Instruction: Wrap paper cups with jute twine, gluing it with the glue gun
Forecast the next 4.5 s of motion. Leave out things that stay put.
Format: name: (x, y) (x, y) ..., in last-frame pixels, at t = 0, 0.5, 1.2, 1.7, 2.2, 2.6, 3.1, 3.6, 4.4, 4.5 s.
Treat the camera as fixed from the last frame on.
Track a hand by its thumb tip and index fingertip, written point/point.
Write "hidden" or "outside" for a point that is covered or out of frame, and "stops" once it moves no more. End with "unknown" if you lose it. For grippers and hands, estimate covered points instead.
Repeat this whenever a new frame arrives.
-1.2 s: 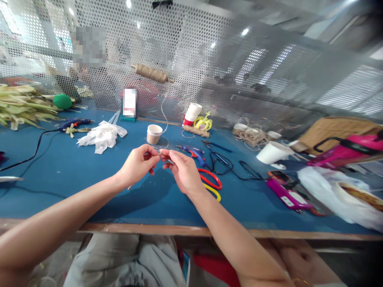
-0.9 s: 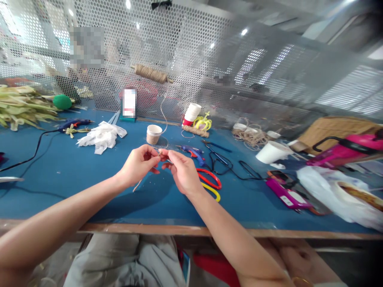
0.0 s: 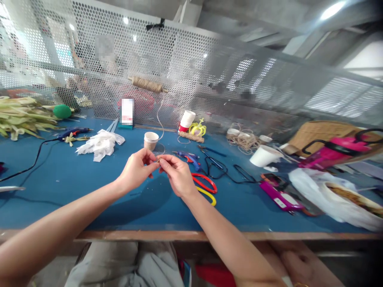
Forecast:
left hand: (161, 164)/(154, 162) (161, 161)/(160, 167) (159, 160)/(155, 166) (162, 163)/(159, 170) (161, 162)/(156, 167) (161, 164)/(158, 169) (159, 164)/(157, 169) (158, 166)/(155, 169) (160, 165)/(158, 172) (159, 163)/(158, 170)

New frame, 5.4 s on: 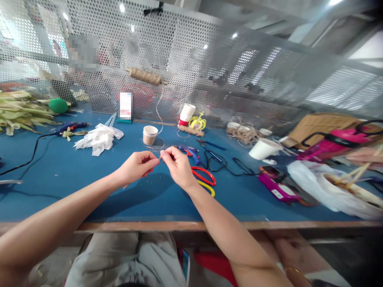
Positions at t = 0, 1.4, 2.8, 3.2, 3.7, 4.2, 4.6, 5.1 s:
short piece of jute twine: (160, 158) (153, 151) (154, 153) stops
left hand: (160, 160)/(157, 167) (151, 154)/(148, 159) (152, 156)/(150, 161) stops
right hand: (161, 151)/(163, 160) (158, 156)/(164, 159) (157, 163)/(157, 161) (156, 163)/(157, 160) (156, 163)/(157, 161) (156, 161)/(157, 160) (155, 162)/(156, 161) (157, 156)/(161, 163)

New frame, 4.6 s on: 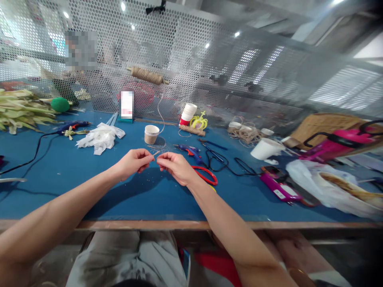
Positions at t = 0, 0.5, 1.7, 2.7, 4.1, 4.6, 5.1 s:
short piece of jute twine: (156, 153) (157, 153) (157, 158) (155, 153) (160, 152) (159, 148) (165, 162)
left hand: (155, 157)/(152, 162) (154, 157)/(151, 162) (152, 160)/(153, 163) (147, 156)/(149, 150) (160, 162)/(153, 163) (152, 157)/(150, 160) (151, 168)/(159, 169)
right hand: (157, 161)/(158, 160) (159, 155)/(163, 162) (169, 144)/(163, 156) (163, 154)/(163, 157) (164, 149)/(162, 150) (168, 153)/(165, 155) (184, 159)/(173, 170)

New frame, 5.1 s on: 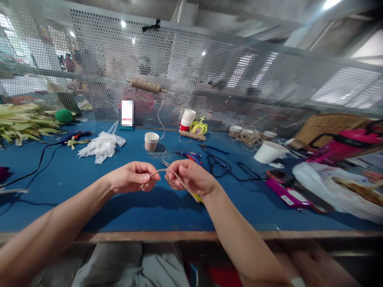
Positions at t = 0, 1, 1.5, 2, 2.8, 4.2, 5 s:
short piece of jute twine: (163, 170) (161, 173) (160, 173) (159, 175) (162, 165) (160, 179) (159, 158)
left hand: (150, 176)/(157, 178) (152, 181)/(157, 182) (155, 183)/(159, 181) (153, 175)/(155, 183) (156, 171)/(156, 176) (158, 181)/(157, 184) (153, 164)/(150, 169)
right hand: (182, 167)/(172, 178) (171, 169)/(166, 180) (171, 169)/(167, 178) (167, 172)/(164, 181) (175, 171)/(169, 177) (164, 178)/(164, 184) (172, 162)/(171, 171)

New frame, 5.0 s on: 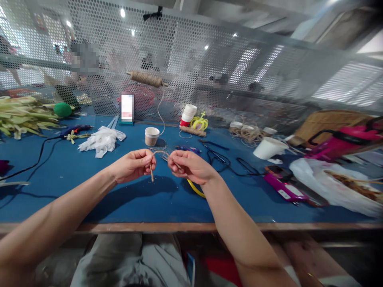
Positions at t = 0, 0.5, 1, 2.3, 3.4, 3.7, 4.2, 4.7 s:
short piece of jute twine: (160, 151) (149, 186) (156, 181) (160, 167) (161, 169) (161, 167) (153, 155) (150, 154)
left hand: (154, 158)/(151, 163) (161, 167)/(156, 177) (161, 163)/(157, 171) (152, 152)/(154, 153) (154, 155)/(158, 157) (151, 152)/(156, 153) (147, 146)/(150, 146) (149, 147)/(151, 152)
right hand: (173, 156)/(172, 165) (158, 171)/(162, 175) (163, 162)/(164, 172) (172, 152)/(169, 156) (169, 156)/(167, 159) (170, 151)/(164, 153) (176, 151)/(176, 149) (190, 152)/(193, 150)

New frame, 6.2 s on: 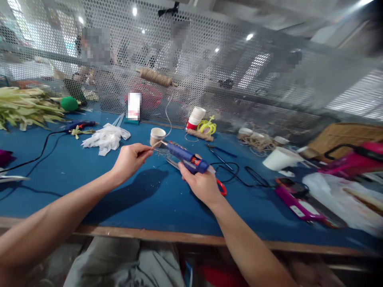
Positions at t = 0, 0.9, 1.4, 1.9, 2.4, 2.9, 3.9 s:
short piece of jute twine: (154, 146) (155, 146) (155, 146) (155, 147) (154, 148) (150, 157) (149, 155)
blue hot glue gun: (186, 157) (183, 158) (185, 157) (187, 156) (189, 156) (190, 155) (180, 165)

